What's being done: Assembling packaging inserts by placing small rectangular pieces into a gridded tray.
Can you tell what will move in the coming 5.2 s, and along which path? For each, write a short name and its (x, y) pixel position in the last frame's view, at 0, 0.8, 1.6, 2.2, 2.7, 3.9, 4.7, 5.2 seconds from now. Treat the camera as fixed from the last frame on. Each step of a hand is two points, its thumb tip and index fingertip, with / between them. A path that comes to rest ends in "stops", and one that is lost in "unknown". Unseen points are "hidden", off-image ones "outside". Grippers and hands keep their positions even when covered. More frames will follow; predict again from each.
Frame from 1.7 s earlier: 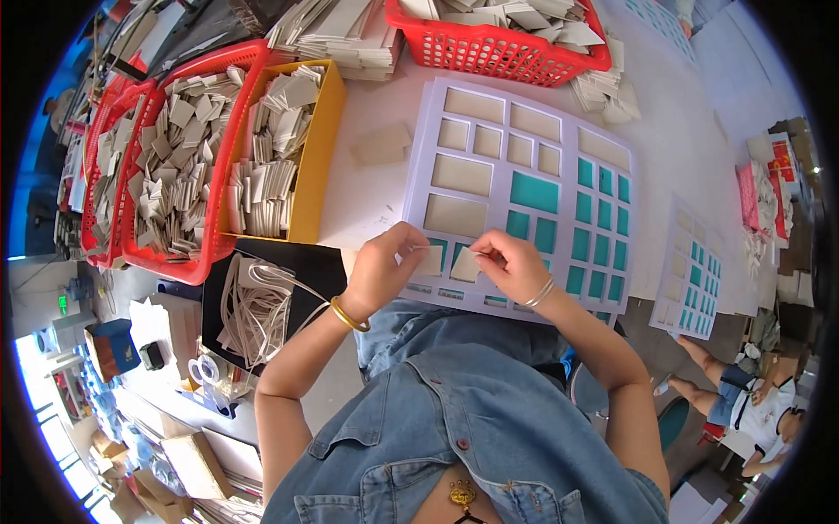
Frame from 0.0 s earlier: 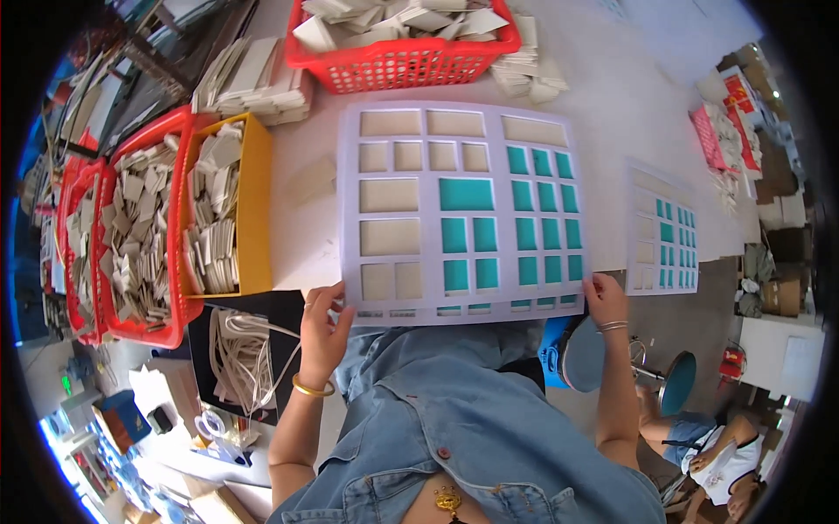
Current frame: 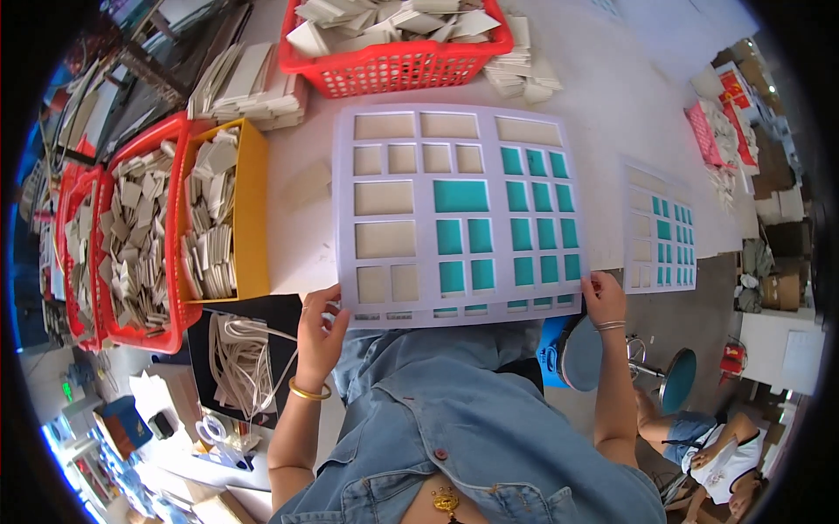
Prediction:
lavender gridded tray: (459, 212) (663, 237) stops
long cardboard strip: hidden hidden hidden hidden (529, 127) (544, 143) stops
left hand: (344, 313)/(339, 289) (357, 292)/(359, 277) (316, 273)/(313, 259) (308, 273)/(307, 258) (340, 252)/(336, 230) (344, 234)/(338, 211) stops
right hand: (583, 281)/(588, 278) (728, 297)/(722, 290) (284, 89)/(288, 79) (262, 73)/(275, 67) (567, 132)/(566, 132) (536, 85)/(548, 67) (536, 82)/(544, 78) (532, 87)/(543, 75)

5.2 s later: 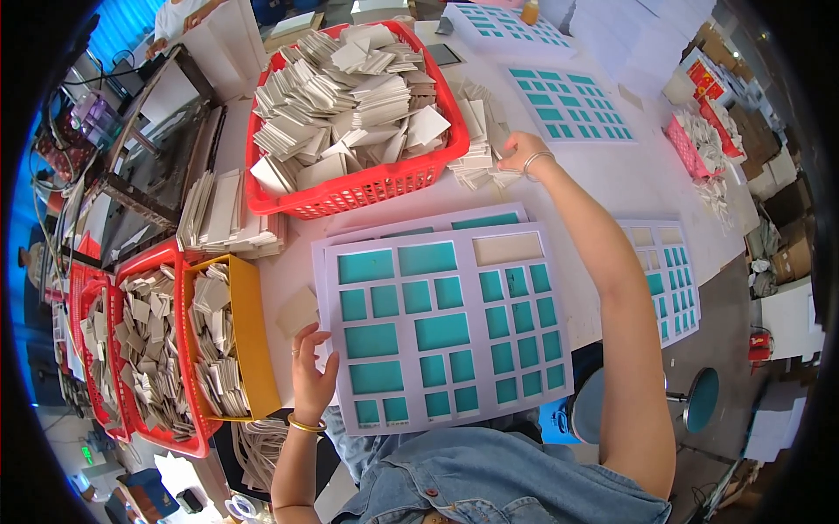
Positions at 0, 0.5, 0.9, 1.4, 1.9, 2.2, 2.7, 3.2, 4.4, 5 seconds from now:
medium cardboard strip: hidden hidden (499, 146) (363, 272) (368, 262) (374, 264) (367, 266) stops
medium cardboard strip: hidden (506, 142) (506, 151) (405, 267) (444, 252) (440, 254) (435, 254) hidden hidden (441, 254)
left hand: (334, 355)/(327, 336) (337, 353)/(329, 335) (347, 340)/(343, 324) (343, 278)/(342, 276) (347, 259)/(341, 246) (348, 262)/(344, 248) (332, 277)/(344, 262) (196, 337)/(192, 325) (195, 347)/(183, 335) (146, 347)/(143, 349)
right hand: (498, 167)/(508, 151) (515, 151)/(517, 142) (533, 160)/(534, 153) (424, 258)/(420, 250) (459, 238)/(458, 235) (455, 246)/(454, 241) (463, 247)/(449, 246) (401, 256)/(394, 257) (194, 329)/(186, 313) (175, 334)/(170, 327)

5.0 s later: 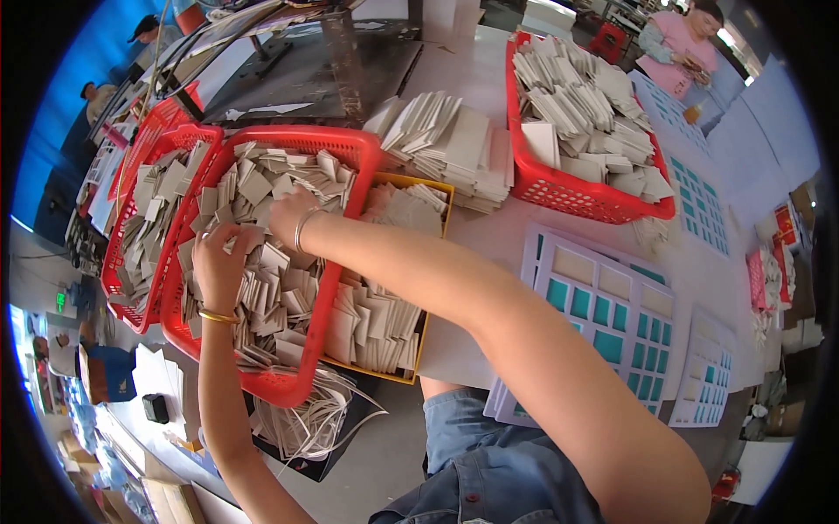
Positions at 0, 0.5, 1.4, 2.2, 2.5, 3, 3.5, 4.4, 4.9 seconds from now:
small cardboard square: hidden (293, 213) (544, 293) (555, 298) stops
small cardboard square: hidden (339, 171) (577, 302) stops
small cardboard square: hidden hidden hidden hidden hidden hidden (541, 286) (594, 313) (604, 312)
small cardboard square: hidden hidden hidden hidden hidden hidden (607, 281) (617, 318) (620, 318)
left hand: (248, 233)/(238, 233) (283, 207)/(276, 193) (536, 282)/(537, 276) (373, 251)/(369, 238) (287, 256)/(267, 240) (289, 246)/(286, 242) (519, 276)/(523, 261) (582, 307)/(585, 303) (541, 292)/(551, 277)
right hand: (288, 236)/(282, 226) (341, 163)/(346, 165) (574, 291)/(573, 287) (555, 262)/(561, 261) (334, 216)/(335, 203) (310, 194)/(311, 191) (610, 269)/(609, 255) (611, 316)/(614, 310) (609, 304)/(611, 302)

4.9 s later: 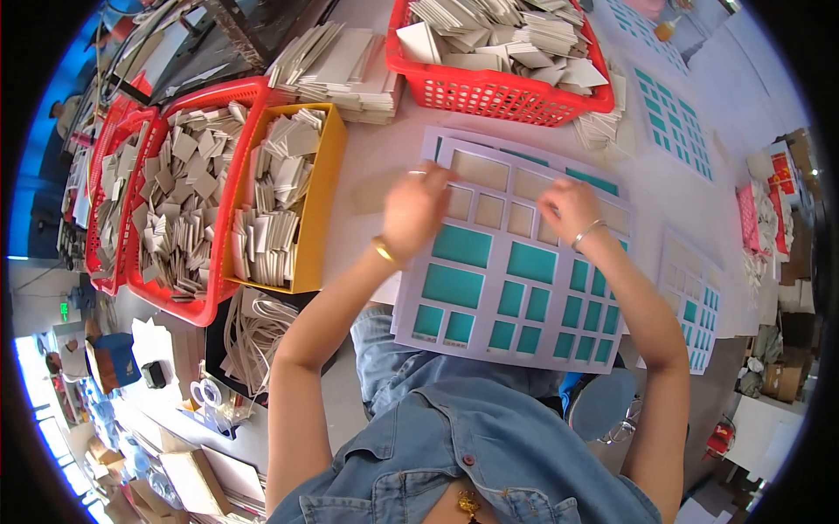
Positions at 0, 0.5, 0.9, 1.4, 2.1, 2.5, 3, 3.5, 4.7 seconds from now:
large cardboard rectangle: hidden (389, 189) (410, 162) (476, 245) (461, 242) (452, 242) (459, 245) stops
large cardboard rectangle: hidden hidden (376, 188) (372, 167) (451, 284) stops
left hand: (444, 196)/(452, 179) (372, 215)/(368, 187) (380, 210)/(369, 182) (370, 183)/(366, 169) (431, 268)/(442, 260) (425, 293)/(435, 284) (232, 235)/(230, 229) (266, 194)/(258, 178) (413, 318)/(418, 308)
right hand: (542, 212)/(544, 210) (406, 178)/(392, 164) (430, 155)/(432, 150) (498, 238)/(495, 234) (493, 242)/(495, 227) (477, 254)/(467, 253) (374, 199)/(372, 191) (298, 180)/(301, 162) (472, 301)/(467, 297)

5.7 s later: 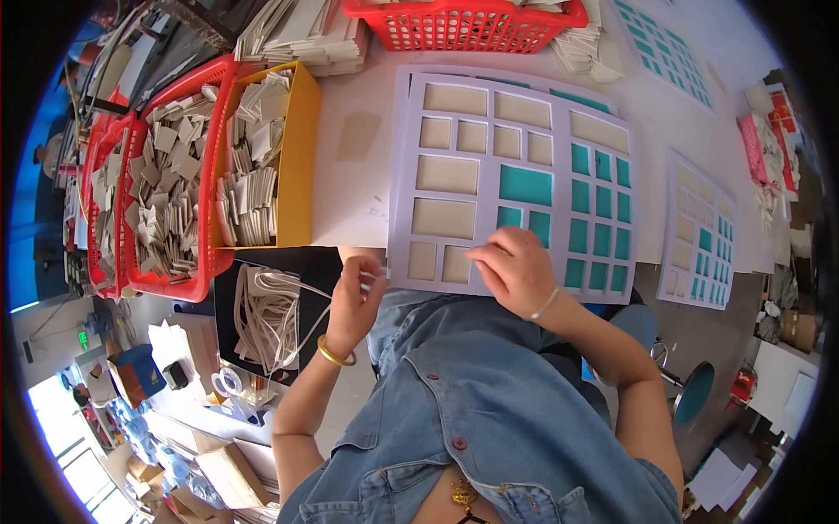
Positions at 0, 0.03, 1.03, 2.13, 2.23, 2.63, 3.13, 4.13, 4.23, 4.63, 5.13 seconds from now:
lavender gridded tray: (522, 186) (522, 186) (709, 235) (714, 243) stops
long cardboard strip: hidden hidden hidden outside (348, 18) (575, 105) (573, 114) (571, 106) (583, 107) stops
large cardboard rectangle: (358, 136) (358, 136) (358, 136) (358, 136) (358, 136) (358, 136) (354, 141) (353, 137) (380, 129) (429, 142) (463, 141)
large cardboard rectangle: hidden hidden hidden hidden hidden hidden hidden (350, 139) (379, 131) (426, 145) (435, 199)
left hand: (385, 282)/(381, 268) (383, 287)/(378, 273) (440, 270)/(447, 246) (245, 29)/(249, 18) (293, 70)/(295, 56) (405, 147)/(400, 118) (362, 164)/(339, 133) (362, 160)/(332, 134) (384, 159)/(356, 124) (419, 169)/(404, 131) (415, 220)/(431, 202)
right hand: (482, 268)/(477, 260) (485, 268)/(482, 260) (738, 319)/(735, 305) (568, 157)/(567, 120) (543, 158)/(546, 110) (602, 115)/(599, 118) (595, 120)/(596, 120) (567, 101)/(565, 93) (512, 89)/(507, 88) (447, 126)/(438, 126) (487, 137)/(487, 126)

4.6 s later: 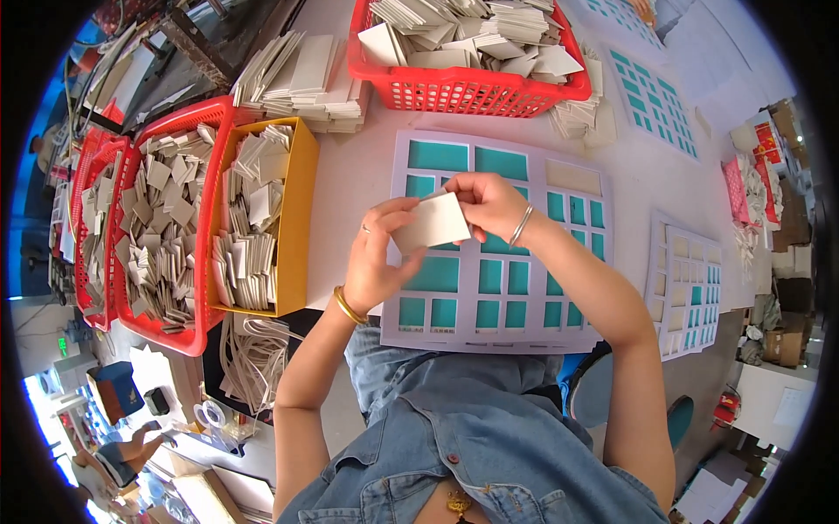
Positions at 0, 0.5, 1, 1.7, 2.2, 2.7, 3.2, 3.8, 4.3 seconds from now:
large cardboard rectangle: (430, 224) (460, 217) (432, 232) stops
large cardboard rectangle: (427, 228) (430, 272) stops
left hand: (418, 247)/(407, 214) (410, 290)/(426, 274) (407, 299)/(415, 279) (396, 298)/(403, 280) (401, 292)/(409, 276) (419, 285)/(428, 269) (413, 286)/(422, 266) (424, 270)/(432, 247) (386, 241)/(383, 215)
right hand: (447, 204)/(438, 202) (483, 211)/(484, 199) (452, 221)/(451, 216) (458, 237)/(453, 233) (602, 127)/(615, 120) (587, 122)/(608, 120) (592, 118)/(606, 123) (586, 107)/(583, 123) (593, 87)/(605, 98)

